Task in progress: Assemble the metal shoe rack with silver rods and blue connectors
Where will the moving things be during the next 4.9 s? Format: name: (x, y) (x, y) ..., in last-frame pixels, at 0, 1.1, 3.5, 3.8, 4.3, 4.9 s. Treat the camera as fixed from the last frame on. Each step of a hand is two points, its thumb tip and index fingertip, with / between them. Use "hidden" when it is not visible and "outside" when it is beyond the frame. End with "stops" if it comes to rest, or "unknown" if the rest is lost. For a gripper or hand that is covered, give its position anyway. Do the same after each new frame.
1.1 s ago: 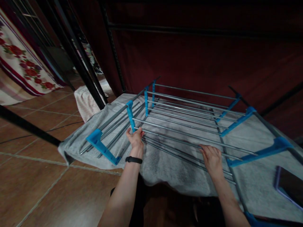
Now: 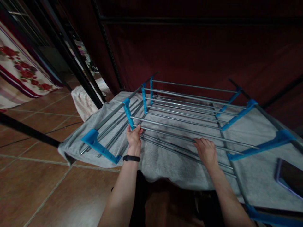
left hand: (139, 126)/(132, 124) (139, 126)/(133, 125) (137, 127)/(135, 129) (159, 137)/(160, 137) (177, 148)/(179, 146) (177, 143)/(180, 143)
right hand: (194, 144)/(194, 141) (193, 143)/(192, 142) (243, 156)/(252, 156) (225, 154)/(223, 152) (210, 154)/(204, 150) (238, 162)/(237, 155)

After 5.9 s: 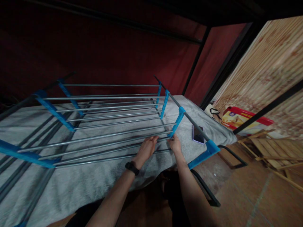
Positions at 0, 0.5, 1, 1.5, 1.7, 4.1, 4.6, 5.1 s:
shoe rack frame with blue connectors: (124, 120) (126, 119) (126, 118) (125, 119) (125, 119) (129, 123) (123, 126) (120, 125)
silver metal rod: (126, 157) (126, 157) (126, 157) (126, 157) (126, 157) (126, 157) (125, 159) (114, 164)
left hand: (156, 143)/(160, 138) (168, 140)/(168, 139) (167, 140)/(167, 141) (167, 139)/(167, 141) (167, 140)/(167, 141) (53, 173)/(54, 167) (110, 169)/(114, 161) (104, 171)/(105, 169)

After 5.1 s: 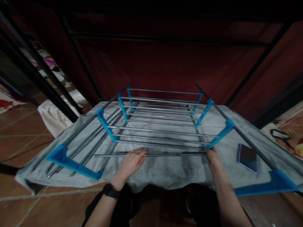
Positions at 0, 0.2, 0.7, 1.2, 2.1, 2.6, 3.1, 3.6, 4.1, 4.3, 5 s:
shoe rack frame with blue connectors: (162, 123) (161, 122) (168, 119) (169, 118) (167, 115) (166, 116) (165, 116) (165, 116) (164, 117) (164, 117) (162, 120)
silver metal rod: (152, 154) (150, 149) (164, 143) (168, 127) (171, 125) (171, 125) (171, 125) (171, 126) (171, 125) (171, 125) (162, 124)
left hand: (146, 156)/(147, 156) (141, 153)/(141, 151) (153, 150)/(154, 142) (159, 131)/(166, 125) (166, 127)/(175, 122) (166, 127)/(175, 123) (167, 127)/(174, 122) (167, 127)/(175, 123) (166, 127)/(175, 123) (166, 126)/(176, 122) (169, 127)/(177, 122)

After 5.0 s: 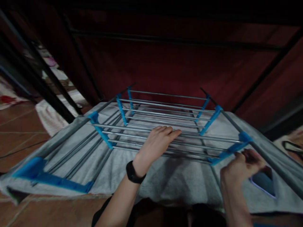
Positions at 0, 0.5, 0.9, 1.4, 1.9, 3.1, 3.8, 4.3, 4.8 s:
silver metal rod: (162, 132) (163, 133) (161, 131) (153, 129) stops
left hand: (170, 138)/(180, 132) (163, 135)/(168, 131) (147, 134)/(151, 121) (135, 135)/(138, 123) (123, 136)/(126, 131) (99, 125)/(101, 124) (99, 126)/(102, 126) (99, 126)/(102, 125) (96, 126)/(102, 125)
right hand: (235, 153)/(246, 151) (194, 144)/(193, 133) (193, 139)/(191, 129) (178, 138)/(176, 130) (174, 137)/(172, 129) (169, 136)/(168, 130) stops

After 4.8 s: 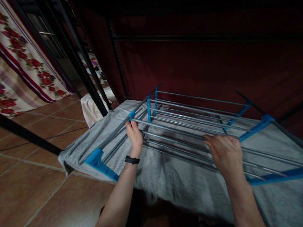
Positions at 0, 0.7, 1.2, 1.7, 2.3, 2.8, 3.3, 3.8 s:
right hand: (205, 142)/(203, 136) (205, 142)/(203, 137) (206, 142)/(203, 137) (199, 139)/(198, 135) (199, 139)/(198, 135) (199, 139)/(198, 135) (196, 139)/(195, 134) (197, 139)/(195, 135)

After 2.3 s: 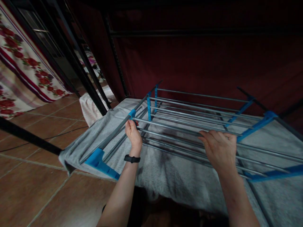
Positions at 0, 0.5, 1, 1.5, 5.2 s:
shoe rack frame with blue connectors: (186, 125) (186, 124) (187, 125) (186, 125) (197, 125)
silver metal rod: (185, 131) (185, 130) (185, 130) (185, 131) (201, 131)
left hand: (130, 120)/(135, 124) (131, 120)/(135, 123) (132, 119)/(133, 116) (132, 119)/(135, 120) (138, 116)/(136, 115)
right hand: (200, 137)/(199, 133) (200, 137)/(199, 132) (197, 137)/(196, 132) (198, 136)/(196, 133) outside

